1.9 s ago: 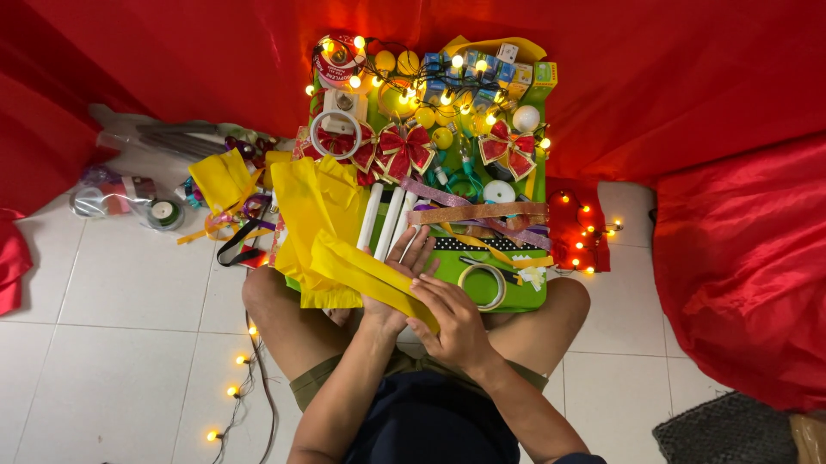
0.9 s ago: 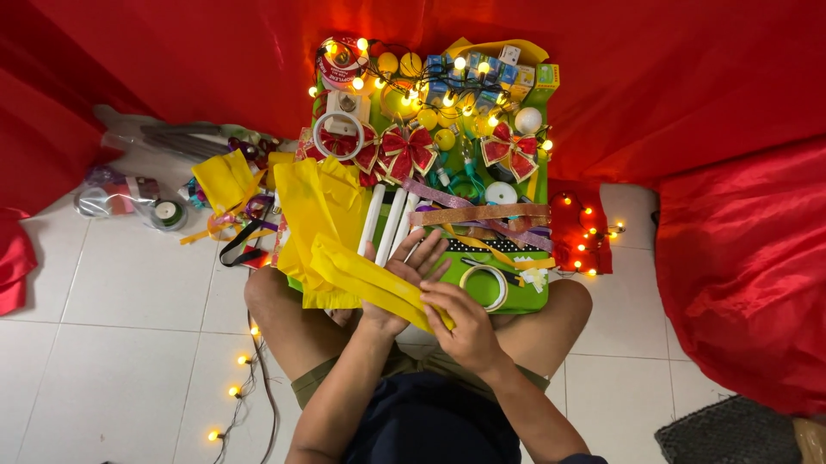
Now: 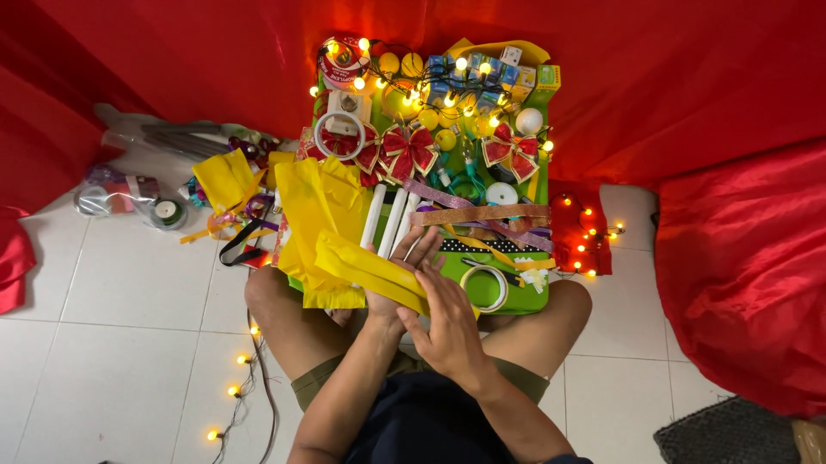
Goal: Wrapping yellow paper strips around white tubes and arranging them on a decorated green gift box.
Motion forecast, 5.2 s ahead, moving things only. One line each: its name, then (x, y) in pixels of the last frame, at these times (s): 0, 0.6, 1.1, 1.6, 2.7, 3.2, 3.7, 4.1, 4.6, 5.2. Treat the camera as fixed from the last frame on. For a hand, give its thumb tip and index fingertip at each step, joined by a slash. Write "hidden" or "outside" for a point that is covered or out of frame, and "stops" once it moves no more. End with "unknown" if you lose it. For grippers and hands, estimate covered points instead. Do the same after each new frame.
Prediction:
yellow paper-wrapped tube: (391, 280) (389, 278) (389, 277) (403, 272) (400, 277) (391, 276) (388, 278) (388, 279) (391, 277) (410, 291)
left hand: (360, 247)/(419, 228) (363, 246)/(415, 228) (365, 247)/(420, 234) (380, 264)/(388, 233) (362, 256)/(408, 235) (357, 258)/(402, 236) (352, 260)/(399, 236) (353, 263)/(398, 237) (353, 259)/(402, 237) (425, 306)/(425, 274)
right hand: (399, 307)/(417, 270) (404, 311)/(415, 273) (423, 302)/(418, 276) (436, 301)/(434, 277) (428, 290)/(418, 264) (416, 302)/(411, 268) (414, 316)/(406, 275) (414, 325)/(405, 284) (428, 317)/(409, 280) (443, 316)/(430, 290)

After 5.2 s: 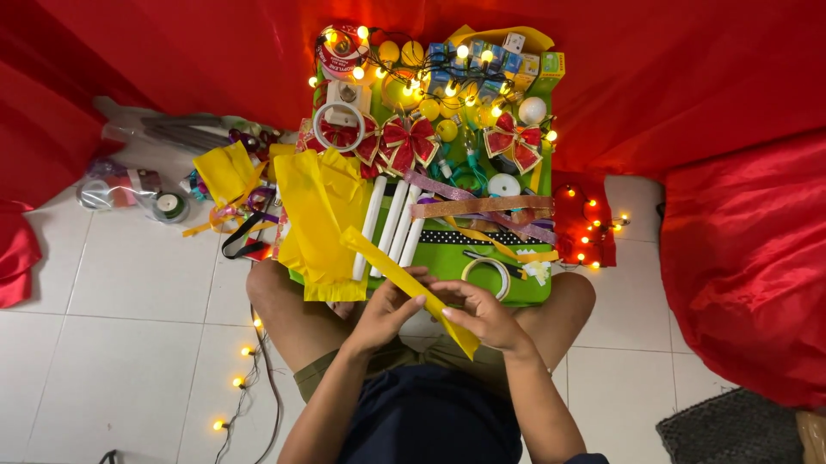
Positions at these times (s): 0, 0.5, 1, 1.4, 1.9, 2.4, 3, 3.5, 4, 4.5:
yellow paper-wrapped tube: (410, 287) (399, 277) (397, 276) (386, 273) (377, 270) (387, 274) (418, 301) (426, 299) (435, 310) (435, 300)
left hand: (425, 302)/(426, 271) (403, 274)/(398, 262) (403, 274)/(395, 263) (391, 270)/(383, 259) (378, 267)/(371, 252) (401, 282)/(398, 257) (426, 317)/(413, 263) (432, 319)/(422, 268) (442, 325)/(434, 273) (439, 316)/(427, 265)
right hand: (444, 313)/(430, 287) (428, 306)/(431, 284) (441, 292)/(441, 292) (434, 292)/(441, 289) (434, 290)/(443, 290) (455, 292)/(457, 288) (421, 286)/(423, 270) (436, 285)/(438, 275) (444, 288)/(446, 275) (451, 284)/(449, 272)

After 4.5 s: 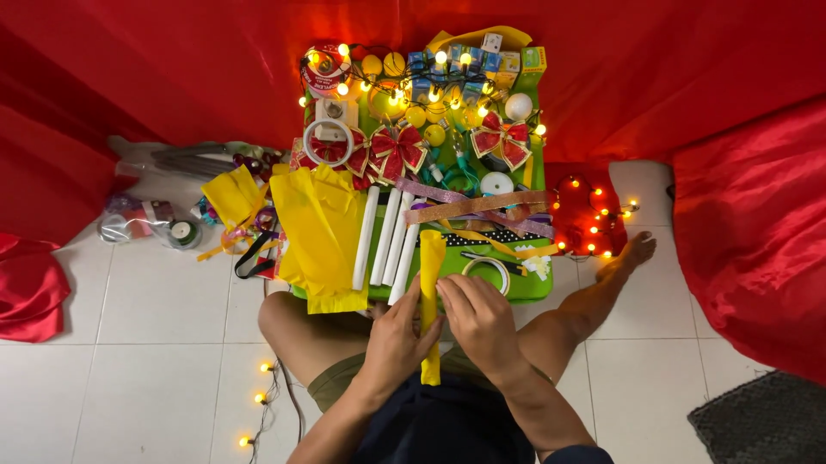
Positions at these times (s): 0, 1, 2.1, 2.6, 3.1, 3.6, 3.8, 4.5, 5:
yellow paper-wrapped tube: (431, 307) (432, 309) (417, 331) stops
left hand: (439, 322)/(422, 272) (439, 326)/(423, 274) (422, 347)/(424, 310) (425, 342)/(422, 302) (426, 345)/(424, 307) stops
right hand: (444, 290)/(440, 278) (445, 288)/(442, 279) (469, 303)/(460, 267) (451, 305)/(459, 254) (459, 308)/(460, 256) stops

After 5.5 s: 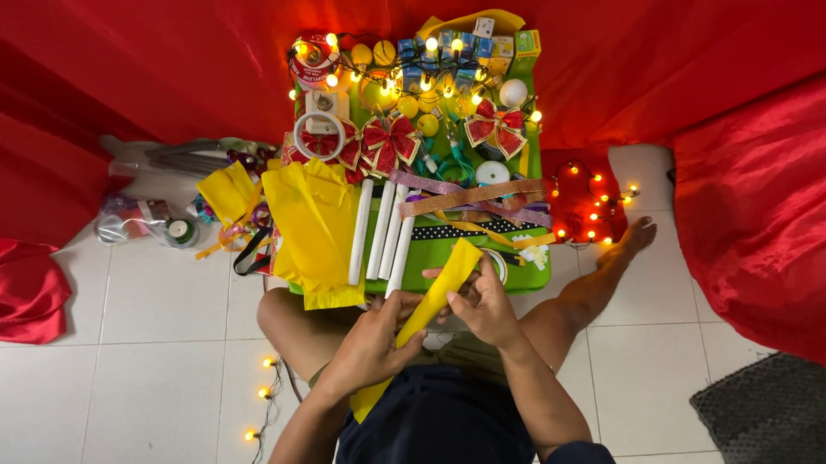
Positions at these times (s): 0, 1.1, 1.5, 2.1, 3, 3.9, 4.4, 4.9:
yellow paper-wrapped tube: (417, 325) (414, 324) (423, 307) (425, 302) (418, 334) (420, 276) (429, 277) (437, 275)
left hand: (422, 337)/(419, 303) (424, 336)/(419, 300) (435, 321)/(415, 285) (435, 316)/(411, 285) (420, 348)/(431, 312) (442, 314)/(442, 307) (447, 312)/(452, 306) (449, 315)/(454, 305)
right hand: (449, 298)/(456, 254) (456, 293)/(464, 244) (445, 287)/(447, 271) (440, 285)/(443, 267) (464, 303)/(451, 281) (462, 325)/(474, 300) stops

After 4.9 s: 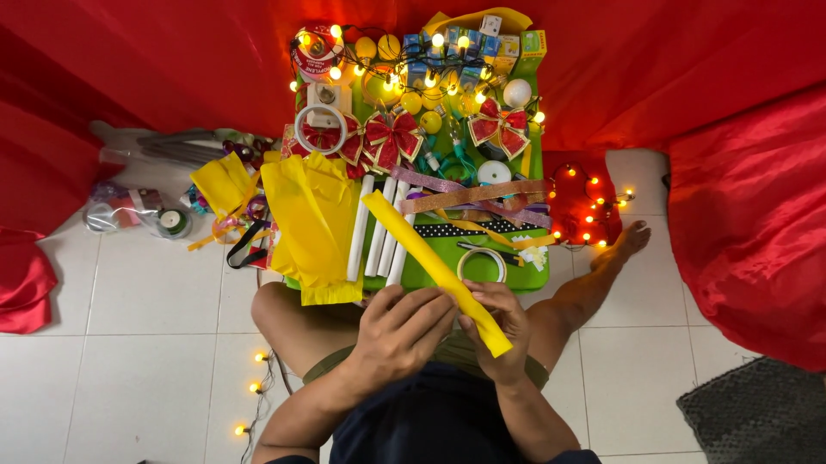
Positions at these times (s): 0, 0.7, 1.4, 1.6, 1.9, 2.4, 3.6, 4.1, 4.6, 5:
yellow paper-wrapped tube: (438, 272) (438, 272) (438, 272) (437, 272) (437, 272) (427, 289) (433, 300) (439, 297) (439, 310) (435, 303)
left hand: (449, 313)/(454, 303) (453, 316)/(453, 300) (450, 316)/(453, 301) (448, 310)/(451, 299) (449, 309)/(453, 300) (439, 306)/(436, 279) (437, 319)/(429, 282) stops
right hand: (459, 321)/(475, 298) (462, 320)/(479, 300) (458, 319)/(473, 298) (456, 318)/(470, 299) (457, 317)/(473, 296) (477, 303)/(479, 274) (455, 291)/(459, 281) (459, 288)/(462, 279) (454, 297)/(461, 286) (454, 294)/(486, 284)

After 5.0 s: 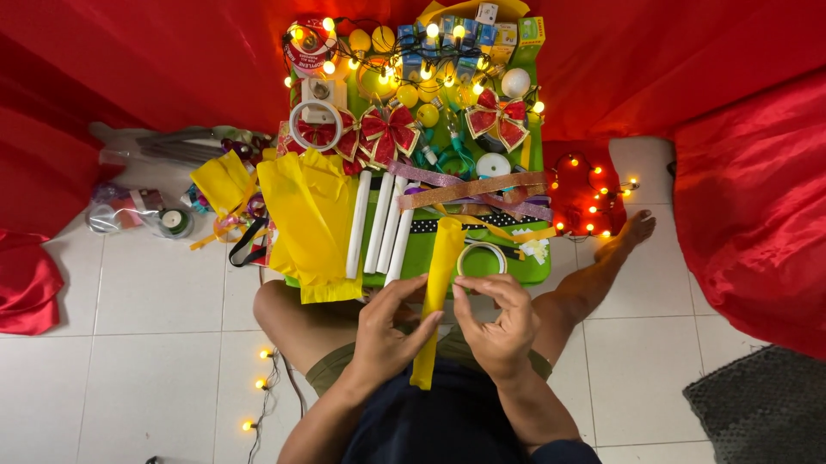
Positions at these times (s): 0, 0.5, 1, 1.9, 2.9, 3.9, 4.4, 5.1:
yellow paper-wrapped tube: (435, 300) (436, 293) (438, 294) (433, 294) (439, 300) (435, 330) (441, 311) (441, 304)
left hand: (440, 317)/(429, 277) (441, 310)/(429, 278) (441, 312)/(432, 278) (437, 305)/(425, 270) (444, 308)/(433, 271) (431, 336)/(427, 310) (437, 329)/(433, 312) (442, 332)/(440, 322)
right hand: (454, 291)/(485, 281) (455, 288)/(486, 278) (457, 288)/(499, 292) (453, 282)/(487, 294) (456, 279)/(502, 292) (461, 319)/(444, 285) (457, 327)/(459, 291) (449, 330)/(455, 308)

